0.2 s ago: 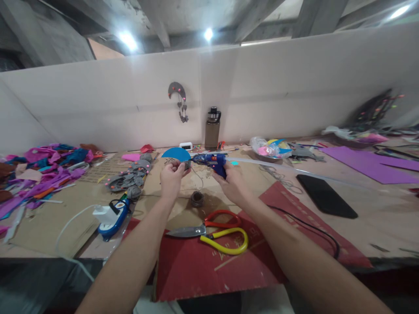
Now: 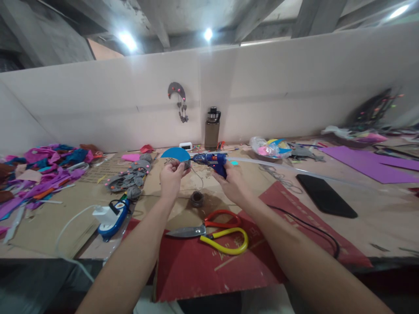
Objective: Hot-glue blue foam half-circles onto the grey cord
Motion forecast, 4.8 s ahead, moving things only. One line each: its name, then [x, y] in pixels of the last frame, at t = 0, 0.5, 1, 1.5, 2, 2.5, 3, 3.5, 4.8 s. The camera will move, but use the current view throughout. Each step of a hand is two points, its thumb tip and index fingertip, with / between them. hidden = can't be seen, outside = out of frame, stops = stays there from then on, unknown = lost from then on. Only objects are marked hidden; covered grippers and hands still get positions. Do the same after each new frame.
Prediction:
blue foam crescent: [177, 154] [177, 154] [188, 158] [191, 159] [193, 160] [193, 161] [196, 159] [197, 159] [212, 165]
blue hot glue gun: [215, 160] [220, 161] [230, 172] stops
grey cord strand: [200, 179] [200, 179] [200, 178] [204, 171] [209, 171] [209, 170] [211, 173] [212, 173] [203, 174]
left hand: [184, 162]/[181, 164] [184, 162]/[181, 164] [192, 167]/[189, 166] [197, 168]/[192, 169] [199, 169]/[194, 171] [198, 171]/[193, 170] [200, 170]/[195, 170] [199, 169]/[199, 170] [204, 170]/[201, 170]
right hand: [214, 173]/[214, 164] [217, 172]/[218, 166] [203, 173]/[207, 165] [205, 170]/[207, 175] [210, 168]/[209, 173] [210, 168]/[208, 169] [211, 168]/[212, 171] [212, 168]/[213, 171] [207, 172]/[202, 172]

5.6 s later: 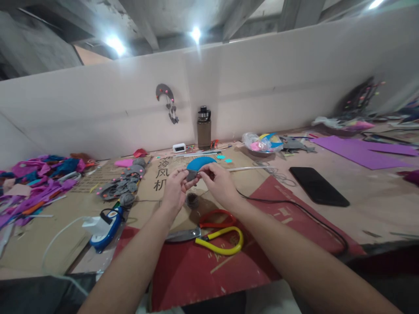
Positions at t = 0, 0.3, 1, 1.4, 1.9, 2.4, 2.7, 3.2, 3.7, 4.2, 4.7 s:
blue foam crescent: [200, 163] [195, 162] [181, 156] [184, 158] [185, 162] [184, 162] [184, 162] [184, 161] [182, 160] [180, 159] [178, 158]
blue hot glue gun: [223, 171] [223, 171] [215, 175] [220, 159] [208, 156] [202, 164] [201, 165] [201, 165] [201, 166] [201, 166] [205, 165]
grey cord strand: [198, 175] [193, 176] [181, 181] [184, 181] [183, 185] [185, 186] [185, 186] [183, 186] [182, 185] stops
left hand: [189, 171]/[187, 171] [185, 168]/[184, 169] [172, 164]/[171, 165] [176, 166]/[173, 167] [178, 167]/[175, 167] [181, 167]/[178, 169] [182, 167]/[179, 169] [179, 167]/[176, 168] [177, 165]/[174, 167] [174, 165]/[172, 166] [171, 164]/[169, 165]
right hand: [202, 173]/[200, 175] [199, 177]/[195, 177] [219, 180]/[224, 181] [221, 170]/[221, 167] [209, 169]/[206, 163] [203, 175]/[201, 166] [203, 176]/[201, 166] [205, 176]/[202, 167] [205, 176]/[204, 169] [205, 176]/[204, 170] [207, 175]/[207, 170]

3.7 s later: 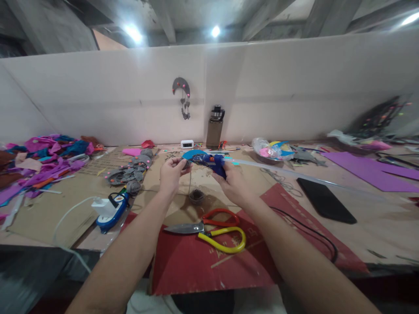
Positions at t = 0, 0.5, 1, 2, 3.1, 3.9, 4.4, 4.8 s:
blue foam crescent: [193, 154] [191, 153] [190, 152] [204, 158] [209, 157] [213, 157] [200, 156] [199, 157]
blue hot glue gun: [213, 162] [213, 162] [216, 162] [234, 176] [234, 176] [234, 176] [234, 176] hidden
grey cord strand: [190, 179] [189, 178] [187, 177] [199, 168] [206, 170] [207, 169] [202, 170] [210, 169]
left hand: [187, 159]/[184, 160] [185, 158]/[182, 159] [182, 157]/[179, 158] [195, 163]/[191, 162] [194, 162]/[197, 162] [208, 169]/[201, 165] [202, 169]/[203, 171] [204, 169]/[201, 170]
right hand: [214, 173]/[213, 166] [215, 173]/[214, 167] [215, 173]/[216, 168] [202, 166]/[203, 170] [207, 165]/[207, 168] [209, 165]/[208, 167] [206, 170]/[201, 169] [212, 168]/[212, 164]

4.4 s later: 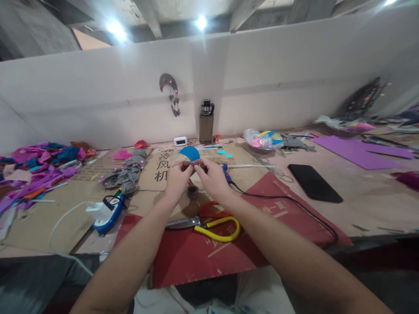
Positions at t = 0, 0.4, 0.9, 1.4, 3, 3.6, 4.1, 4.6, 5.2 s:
blue foam crescent: [191, 153] [190, 153] [190, 154] [191, 155] [171, 146] [172, 146] [176, 146] [178, 146] [174, 145]
blue hot glue gun: [225, 169] hidden hidden hidden [215, 168] [208, 152] stops
grey cord strand: [194, 166] [201, 165] [203, 165] [203, 166] [190, 168] stops
left hand: [194, 165]/[195, 167] [195, 165]/[193, 166] [197, 164]/[194, 165] [196, 164]/[194, 166] [179, 155]/[175, 157] [180, 158]/[174, 158] [184, 159]/[175, 159] [185, 160]/[174, 159] [180, 158]/[170, 158]
right hand: [197, 166]/[193, 165] [203, 163]/[203, 159] [205, 161]/[204, 167] [205, 162]/[205, 167] [217, 176]/[220, 174] [208, 164]/[207, 158] [208, 165]/[206, 158] [207, 166]/[206, 159] [209, 165]/[208, 156]

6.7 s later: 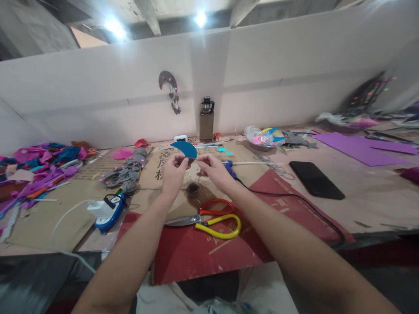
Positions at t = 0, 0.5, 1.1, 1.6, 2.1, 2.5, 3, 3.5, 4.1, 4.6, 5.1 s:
blue foam crescent: [186, 148] [185, 148] [185, 149] [187, 150] [191, 151] [193, 152] [206, 152] stops
left hand: [189, 158]/[186, 158] [189, 158]/[185, 159] [189, 158]/[186, 161] [189, 159]/[188, 161] [191, 160]/[194, 160] [196, 161]/[193, 165] [197, 160]/[196, 160] [190, 159]/[189, 161] [194, 161]/[190, 160] [192, 159]/[190, 161] [191, 159]/[193, 160]
right hand: [197, 164]/[200, 161] [204, 157]/[205, 159] [203, 159]/[205, 161] [203, 159]/[207, 161] [201, 160]/[203, 163] stops

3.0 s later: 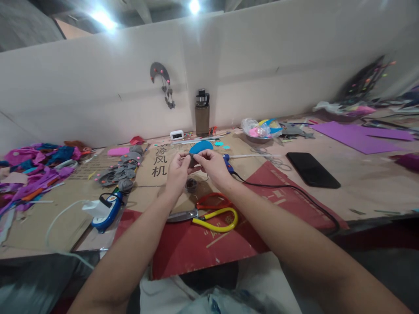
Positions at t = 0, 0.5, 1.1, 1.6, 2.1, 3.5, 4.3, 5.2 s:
blue foam crescent: [200, 147] [197, 148] [199, 150] [196, 149] [198, 148] [186, 150] [184, 148] [185, 147]
grey cord strand: [194, 160] [193, 161] [196, 160] [195, 161] [194, 161] [198, 159] [199, 159] [203, 174]

